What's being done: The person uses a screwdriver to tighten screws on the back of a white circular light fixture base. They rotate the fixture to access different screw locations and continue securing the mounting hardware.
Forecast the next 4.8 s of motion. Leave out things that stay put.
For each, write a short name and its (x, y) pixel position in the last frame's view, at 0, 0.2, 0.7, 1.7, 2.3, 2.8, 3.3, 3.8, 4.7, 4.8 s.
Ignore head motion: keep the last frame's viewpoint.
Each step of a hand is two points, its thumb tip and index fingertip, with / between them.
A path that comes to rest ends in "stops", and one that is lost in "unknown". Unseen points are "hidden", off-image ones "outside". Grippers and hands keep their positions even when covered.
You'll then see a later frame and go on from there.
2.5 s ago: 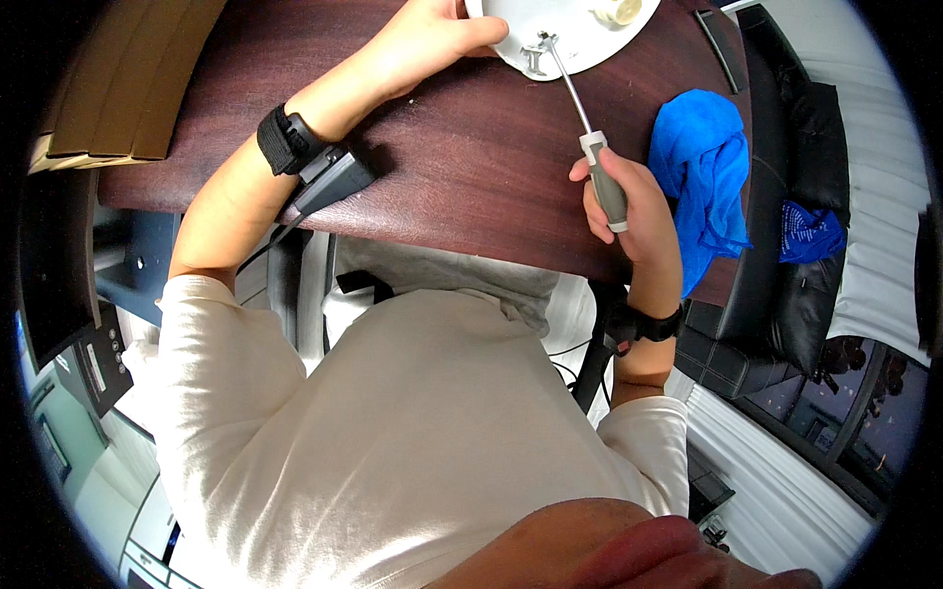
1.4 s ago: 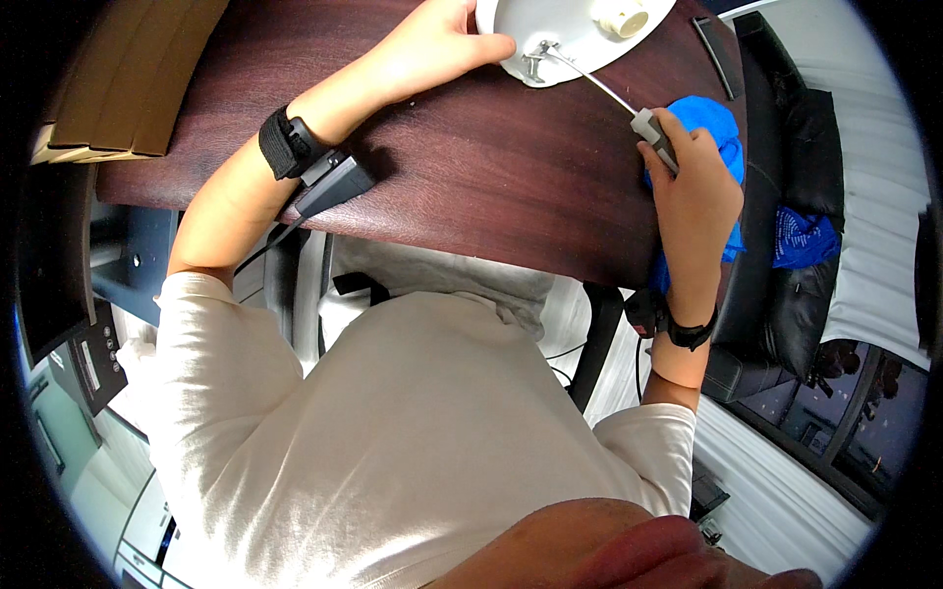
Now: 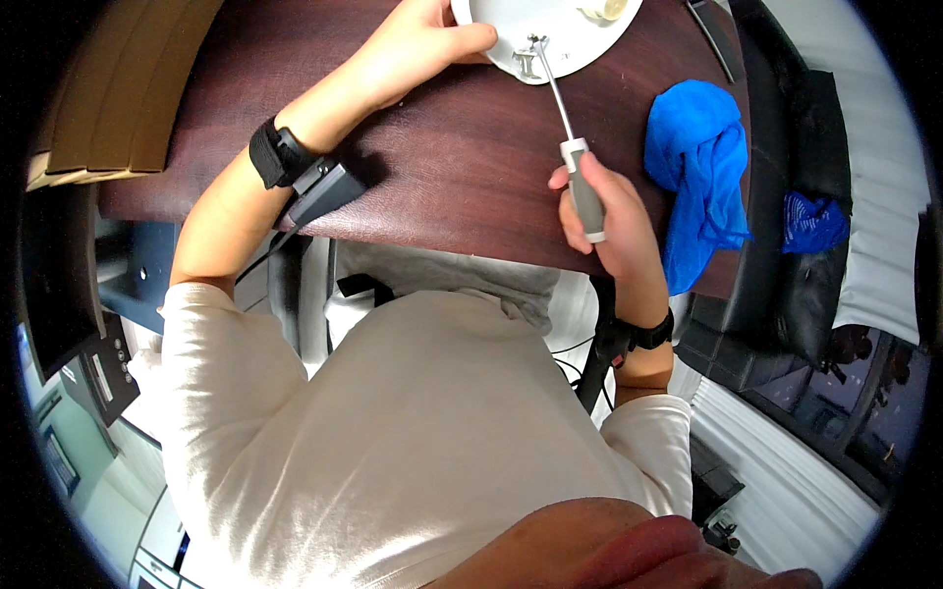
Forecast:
white circular light fixture base: (550, 18) (542, 8) (534, 18) (531, 33) (541, 54) (544, 52) (545, 54) (554, 67) stops
gray and white screwdriver: (573, 149) (541, 159) (568, 178) (650, 143) (613, 104) (575, 78) (632, 120) (650, 162) stops
left hand: (494, 30)/outside (490, 42)/(499, 6) (485, 66)/(490, 24) (485, 58)/(489, 34) (492, 50)/(501, 42) (498, 51)/(509, 44) (495, 49)/(507, 42) (475, 40)/(493, 41) stops
right hand: (588, 157)/(554, 188) (552, 167)/(520, 207) (576, 192)/(558, 225) (650, 168)/(655, 159) (581, 112)/(598, 106) (545, 92)/(556, 85) (630, 146)/(627, 113) (666, 180)/(645, 154) stops

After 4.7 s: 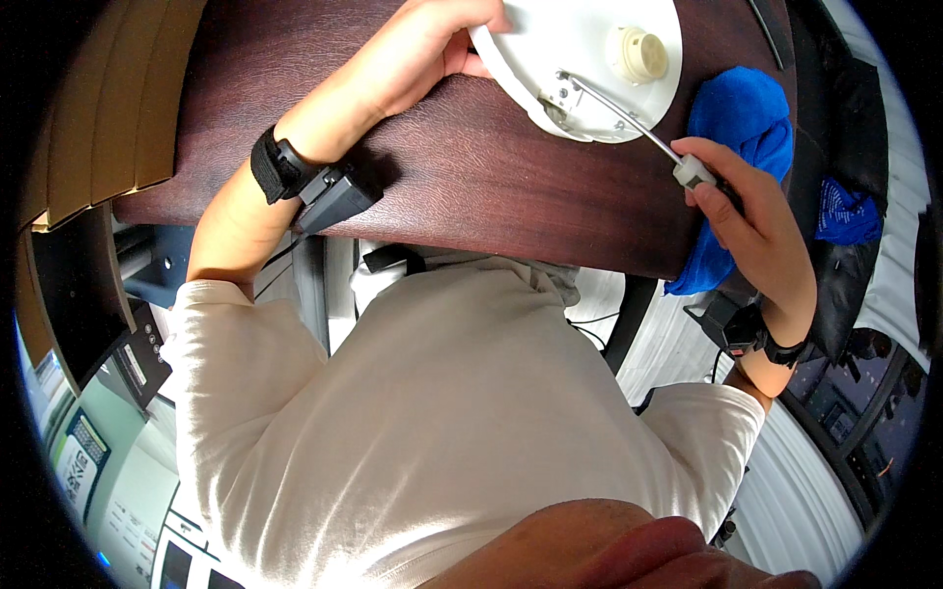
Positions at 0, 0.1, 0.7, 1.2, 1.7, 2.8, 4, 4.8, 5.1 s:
gray and white screwdriver: (684, 165) (683, 164) (700, 152) (713, 63) (717, 104) (666, 188) (723, 121) (601, 86) (592, 90)
left hand: (494, 13)/(518, 13) (493, 12)/(516, 11) (508, 14)/outside (510, 16)/outside (502, 15)/(525, 8) (503, 14)/(525, 8) (513, 24)/(539, 14) (514, 19)/(539, 11) (509, 27)/(531, 19)
right hand: (702, 188)/(683, 152) (702, 188)/(683, 152) (718, 176)/(721, 142) (775, 96)/(735, 48) (727, 137)/(722, 114) (685, 199)/(661, 223) (710, 133)/(718, 119) (572, 91)/(588, 74) (577, 99)/(580, 73)

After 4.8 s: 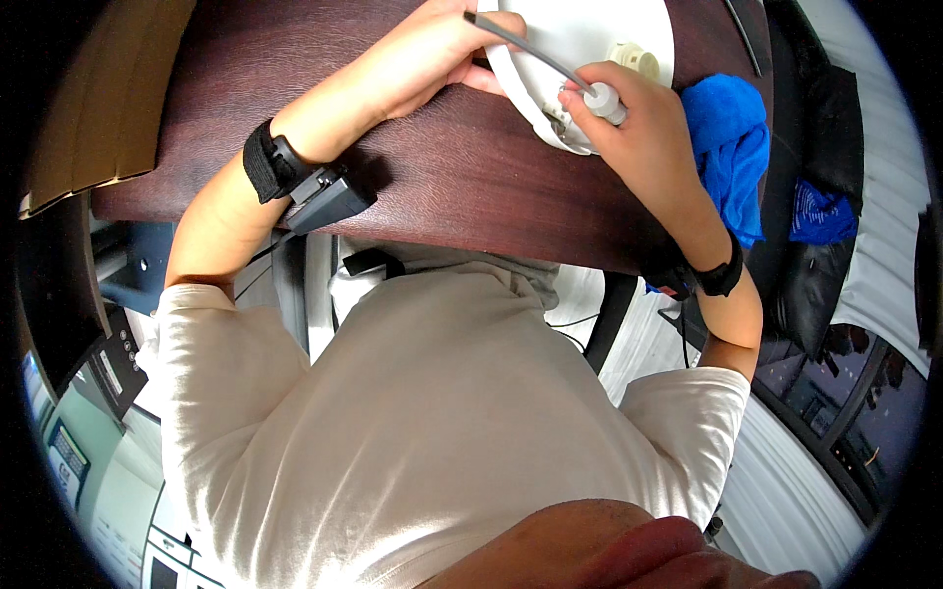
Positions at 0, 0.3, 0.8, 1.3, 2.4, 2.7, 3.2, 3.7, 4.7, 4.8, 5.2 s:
gray and white screwdriver: (592, 94) (584, 98) (589, 95) (588, 101) (587, 99) (608, 97) (668, 172) (652, 182) (692, 165) (683, 169) (664, 185)
left hand: (517, 27)/(537, 19) (511, 33)/(530, 27) (519, 32)/(535, 27) (512, 36)/(527, 32) (517, 40)/(534, 35) (524, 34)/(552, 18) (525, 20)/outside (530, 23)/outside (538, 31)/outside stops
right hand: (565, 98)/(580, 83) (568, 106)/(573, 81) (569, 99)/(582, 86) (568, 108)/(577, 84) (566, 102)/(577, 89) (597, 114)/(602, 90) (668, 195)/(662, 164) (665, 190)/(638, 180) (698, 183)/(694, 159) (694, 186)/(683, 179) (681, 187)/(656, 209)

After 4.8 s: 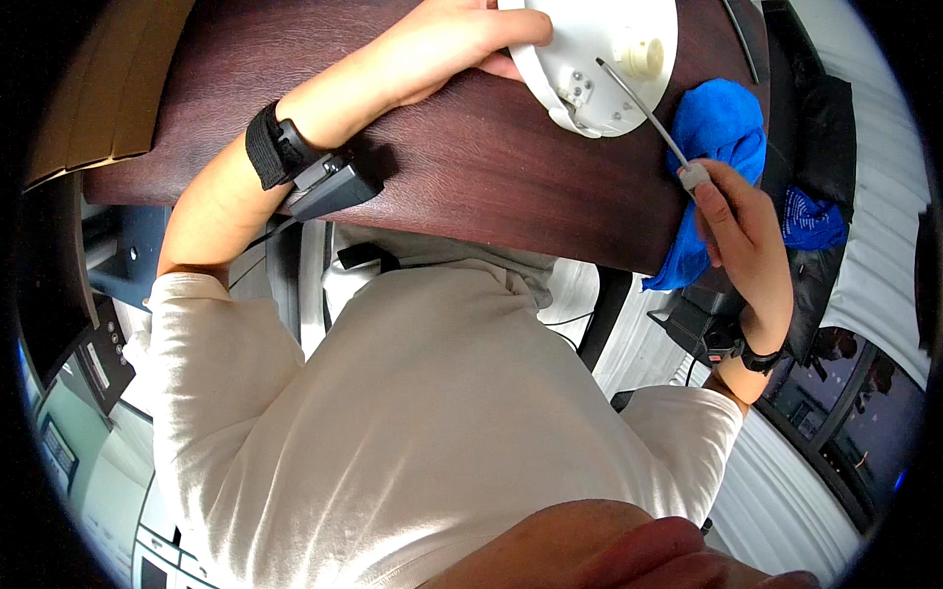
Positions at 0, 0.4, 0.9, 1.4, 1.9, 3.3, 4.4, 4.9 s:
gray and white screwdriver: (688, 169) (669, 184) (665, 186) (675, 185) (711, 132) (607, 100) (665, 169) (676, 128)
left hand: (556, 24)/outside (555, 23)/outside (556, 23)/outside (557, 32)/(583, 3) (553, 27)/outside (556, 31)/(580, 4) (516, 6)/outside (524, 9)/outside
right hand: (700, 186)/(687, 179) (686, 186)/(660, 208) (684, 190)/(659, 211) (688, 189)/(674, 218) (724, 154)/(729, 132) (584, 95)/(592, 84) (647, 171)/(658, 159) (647, 127)/(655, 127)

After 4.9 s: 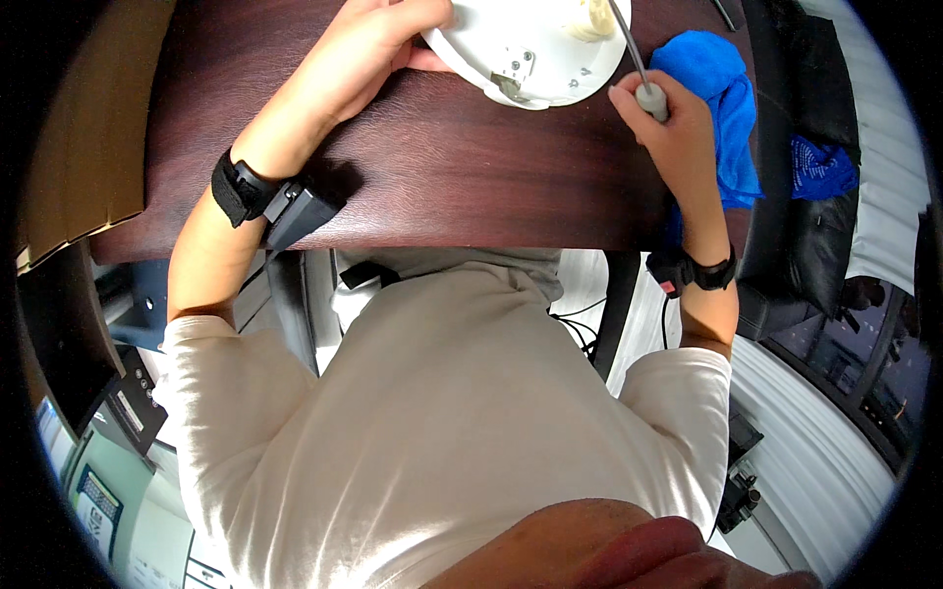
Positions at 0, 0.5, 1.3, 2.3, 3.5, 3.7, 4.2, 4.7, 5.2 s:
gray and white screwdriver: (647, 90) (648, 106) (628, 156) (669, 106) (641, 102) (651, 109) (634, 125) (649, 123) (630, 107)
left hand: (447, 5)/outside (462, 7)/outside (464, 2)/outside (473, 7)/outside stops
right hand: (615, 96)/(625, 94) (648, 128)/(636, 104) (644, 161)/(616, 167) (701, 116)/(691, 87) (693, 174)/(704, 129) (730, 200)/(742, 133) (696, 211)/(714, 158) (715, 185)/(734, 143) (677, 203)/(675, 142)

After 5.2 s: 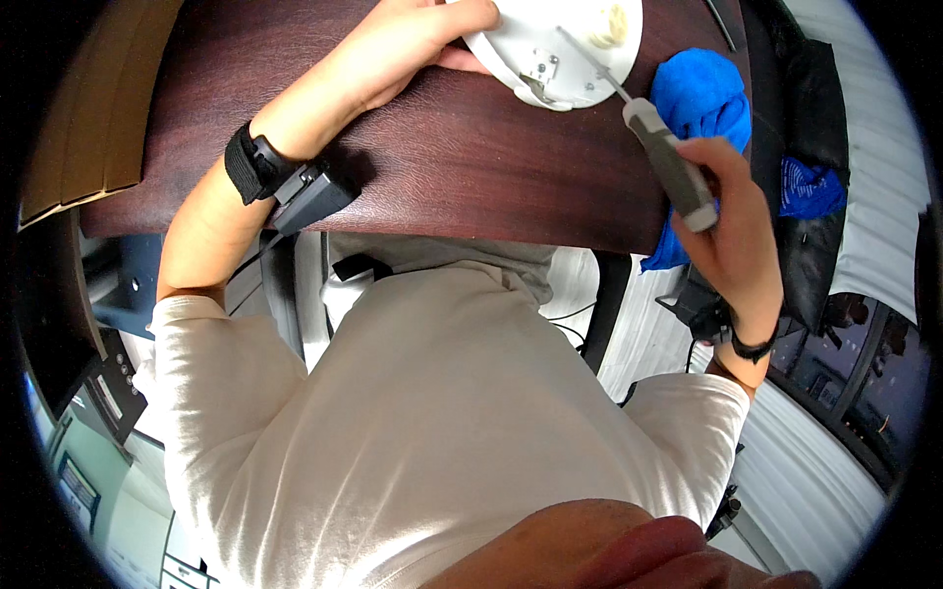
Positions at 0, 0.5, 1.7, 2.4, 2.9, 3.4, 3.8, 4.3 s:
gray and white screwdriver: (638, 113) (642, 102) (655, 162) (678, 126) (691, 90) (694, 77) stops
right hand: (677, 205)/(680, 147) (684, 174)/(675, 122) (675, 220)/(678, 170) (730, 183)/(708, 125) (757, 123)/(714, 82) (760, 109)/(720, 61) stops

